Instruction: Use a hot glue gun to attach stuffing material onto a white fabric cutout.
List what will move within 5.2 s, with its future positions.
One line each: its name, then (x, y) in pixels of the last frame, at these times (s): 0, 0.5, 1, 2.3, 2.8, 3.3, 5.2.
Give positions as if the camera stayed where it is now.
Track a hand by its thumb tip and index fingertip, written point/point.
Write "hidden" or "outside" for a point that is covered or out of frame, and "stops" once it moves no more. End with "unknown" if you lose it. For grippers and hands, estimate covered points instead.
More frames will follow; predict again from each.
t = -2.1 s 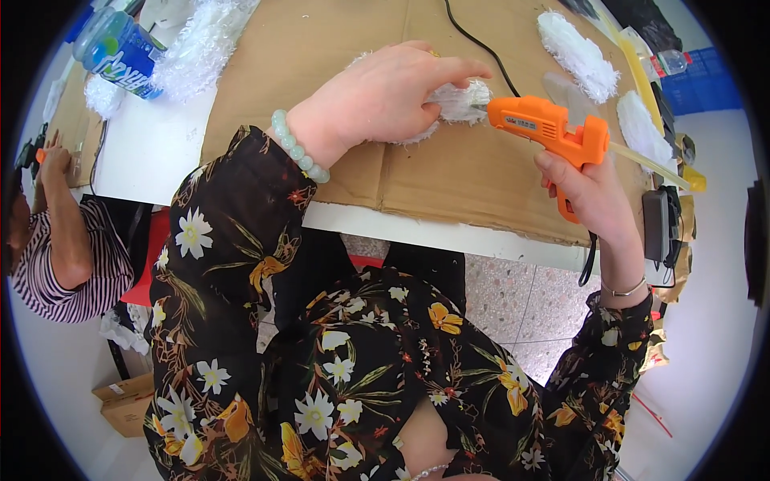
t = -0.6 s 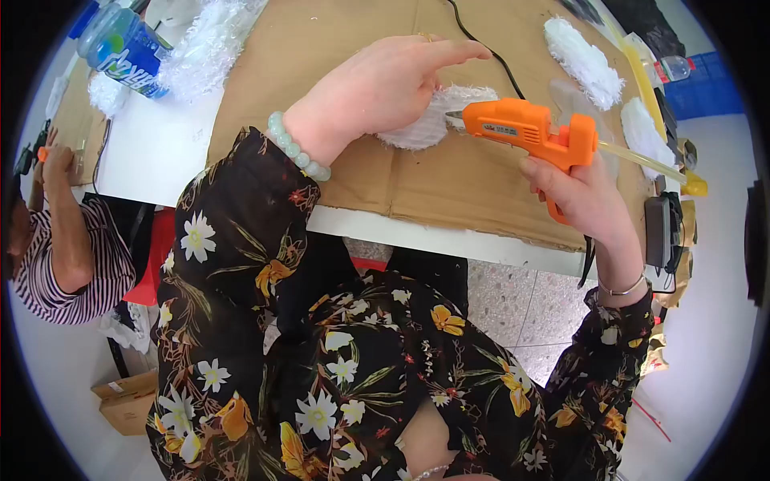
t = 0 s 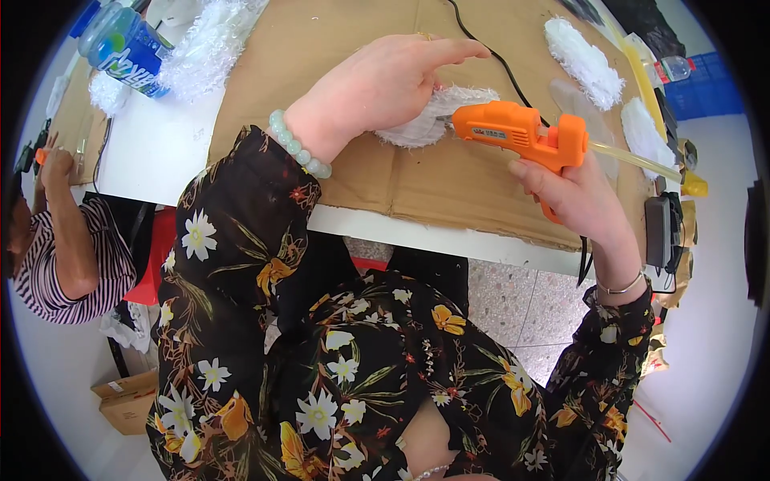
orange hot glue gun: (520, 130) (515, 132) (519, 139) (606, 108) (577, 60) (573, 59) (561, 67)
white fluffy fabric cutout: (431, 115) (431, 115) (431, 115) (431, 115) (467, 97) (427, 78) (423, 90)
left hand: (418, 69)/(479, 50) (420, 67)/(479, 49) (420, 67)/(479, 49) (436, 79)/(467, 53) (456, 112)/(463, 94) (425, 75)/(423, 76) (435, 133)/(434, 93)
right hand: (515, 170)/(525, 158) (509, 172)/(519, 159) (515, 179)/(521, 163) (608, 124)/(588, 147) (568, 62)/(553, 74) (566, 60)/(546, 81) (557, 68)/(531, 94)

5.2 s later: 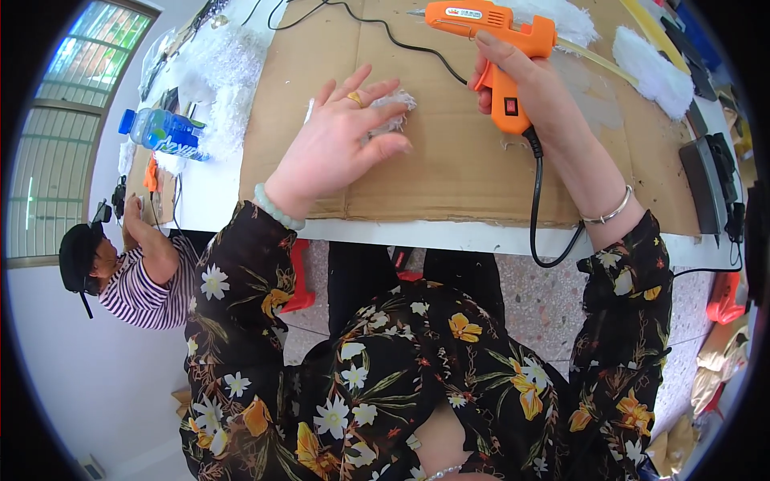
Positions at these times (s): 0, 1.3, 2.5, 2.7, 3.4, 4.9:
orange hot glue gun: (491, 29) (487, 37) (489, 47) (490, 48) (494, 49) (498, 46)
white fluffy fabric cutout: (385, 111) (381, 115) (370, 128) (380, 106) (370, 134) (353, 137)
left hand: (406, 146)/(402, 109) (382, 138)/(382, 118) (383, 99)/(379, 78) (392, 107)/(382, 81) (378, 106)/(398, 93) (325, 131)/(317, 121)
right hand: (482, 32)/(481, 72) (479, 49)/(481, 82) (484, 54)/(481, 90) unknown

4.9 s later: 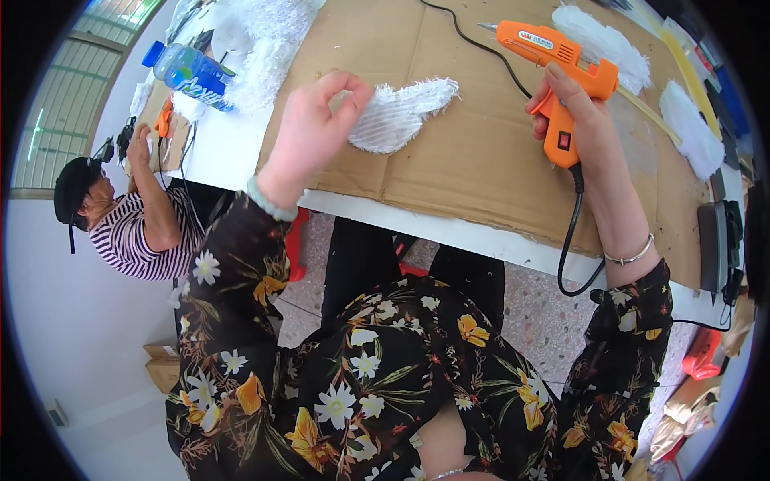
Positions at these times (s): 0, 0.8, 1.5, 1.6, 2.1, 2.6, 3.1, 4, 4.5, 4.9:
orange hot glue gun: (558, 61) (556, 59) (553, 61) (553, 60) (553, 61) (552, 62) (553, 61) (510, 83) (505, 122) (501, 138)
white fluffy fabric cutout: (397, 113) (411, 96) (407, 95) (408, 93) (414, 93) (416, 94) (405, 133) stops
left hand: (371, 100)/(364, 89) (395, 103)/(389, 104) (405, 98)/(403, 73) (407, 94)/(403, 73) (422, 98)/(407, 78) (416, 95)/(407, 74) (378, 132)/(368, 112) (388, 127)/(386, 124) (393, 183)/(390, 181) (386, 186)/(389, 193)
right hand: (553, 63)/(542, 99) (549, 62)/(538, 97) (546, 66)/(536, 99) (547, 65)/(535, 100) (546, 66)/(535, 101) (546, 66)/(535, 100) (550, 65)/(540, 100) (510, 103)/(516, 114) (516, 166)/(517, 145) (511, 179)/(506, 144)

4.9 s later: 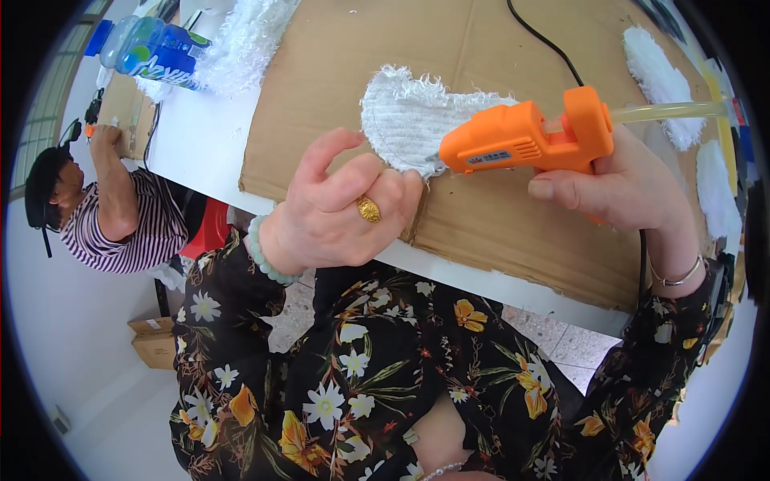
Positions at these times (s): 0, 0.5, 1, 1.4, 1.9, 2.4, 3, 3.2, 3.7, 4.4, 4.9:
orange hot glue gun: (527, 139) (521, 146) (518, 144) (504, 145) (486, 124) (517, 77) (596, 84) (601, 84) (606, 82) (604, 90) (600, 100)
white fluffy fabric cutout: (419, 120) (419, 120) (419, 120) (419, 120) (419, 120) (419, 120) (431, 92) (421, 88) (430, 79) (409, 89) (409, 98)
left hand: (391, 178)/(395, 188) (394, 177)/(396, 189) (394, 180)/(394, 193) (393, 178)/(391, 194) (393, 178)/(392, 192) (398, 157)/(395, 153) (395, 87)/(408, 63) (395, 69)/(409, 34) (409, 94)/(432, 43) (358, 46)/(345, 33) (379, 75)/(363, 68)
right hand: (536, 188)/(529, 144) (531, 196)/(525, 150) (529, 194)/(526, 149) (514, 200)/(518, 161) (490, 180)/(493, 137) (513, 125)/(514, 106) (597, 99)/(584, 130) (600, 103)/(588, 131) (608, 99)/(592, 127) (607, 105)/(593, 134) (602, 116)/(586, 141)

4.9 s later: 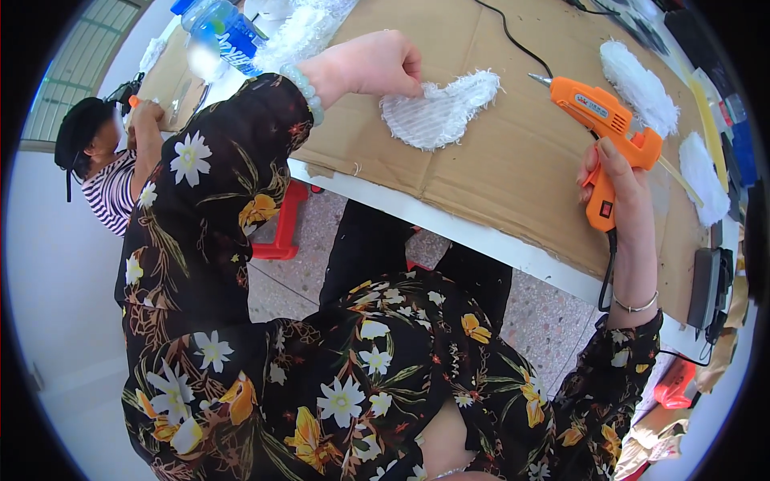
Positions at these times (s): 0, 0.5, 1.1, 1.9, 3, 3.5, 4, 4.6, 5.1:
orange hot glue gun: (606, 121) (590, 127) (512, 127) (500, 138) (500, 122) (525, 52) (528, 59) (530, 70) (536, 75)
white fluffy fabric cutout: (439, 113) (394, 102) (394, 102) (394, 102) (386, 105) (393, 91) (386, 86) (383, 102) (394, 99)
left hand: (415, 90)/(402, 83) (355, 81)/(348, 79) (376, 165)/(380, 151) (392, 170)/(397, 157) (367, 165)/(369, 159) (404, 156)/(394, 130) (386, 118)/(375, 113) (364, 104)/(359, 91) (378, 129)/(375, 117)
right hand: (607, 134)/(594, 161) (598, 151)/(583, 170) (509, 168)/(520, 164) (496, 177)/(500, 150) (500, 160)/(510, 139) (534, 64)/(537, 107) (521, 74)/(526, 104) (526, 82)/(528, 114) (540, 80)/(537, 115)

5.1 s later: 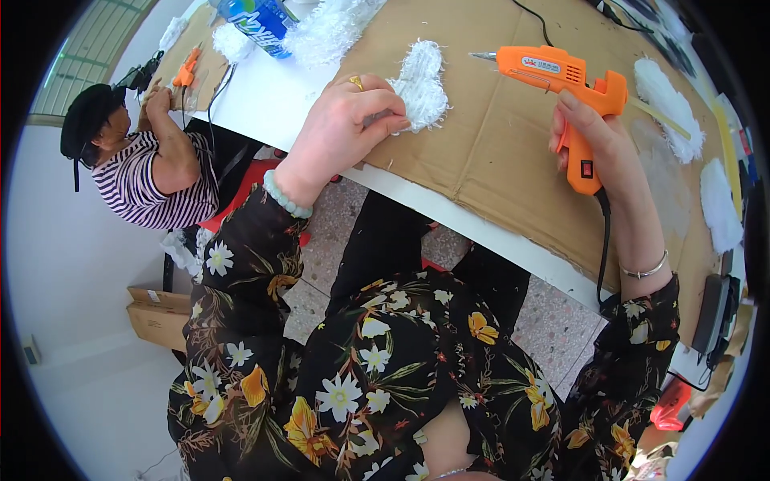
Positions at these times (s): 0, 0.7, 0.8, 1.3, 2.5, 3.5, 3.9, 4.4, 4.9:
orange hot glue gun: (562, 79) (550, 96) (548, 97) (500, 97) (478, 92) (469, 94) (474, 96) stops
white fluffy fabric cutout: (419, 94) (396, 85) (396, 85) (396, 85) (414, 78) (416, 76) (413, 80) (413, 84) (409, 86)
left hand: (401, 123)/(398, 111) (335, 121)/(345, 107) (340, 125)/(350, 110) (372, 145)/(368, 127) (397, 89)/(400, 86) (394, 81)/(398, 79) stops
right hand: (566, 85)/(561, 120) (552, 122)/(545, 123) (549, 127)/(544, 127) (497, 132)/(509, 118) (472, 131)/(489, 123) (462, 133)/(479, 125) (471, 135)/(487, 121) (481, 143)/(495, 121) (479, 138)/(498, 118)

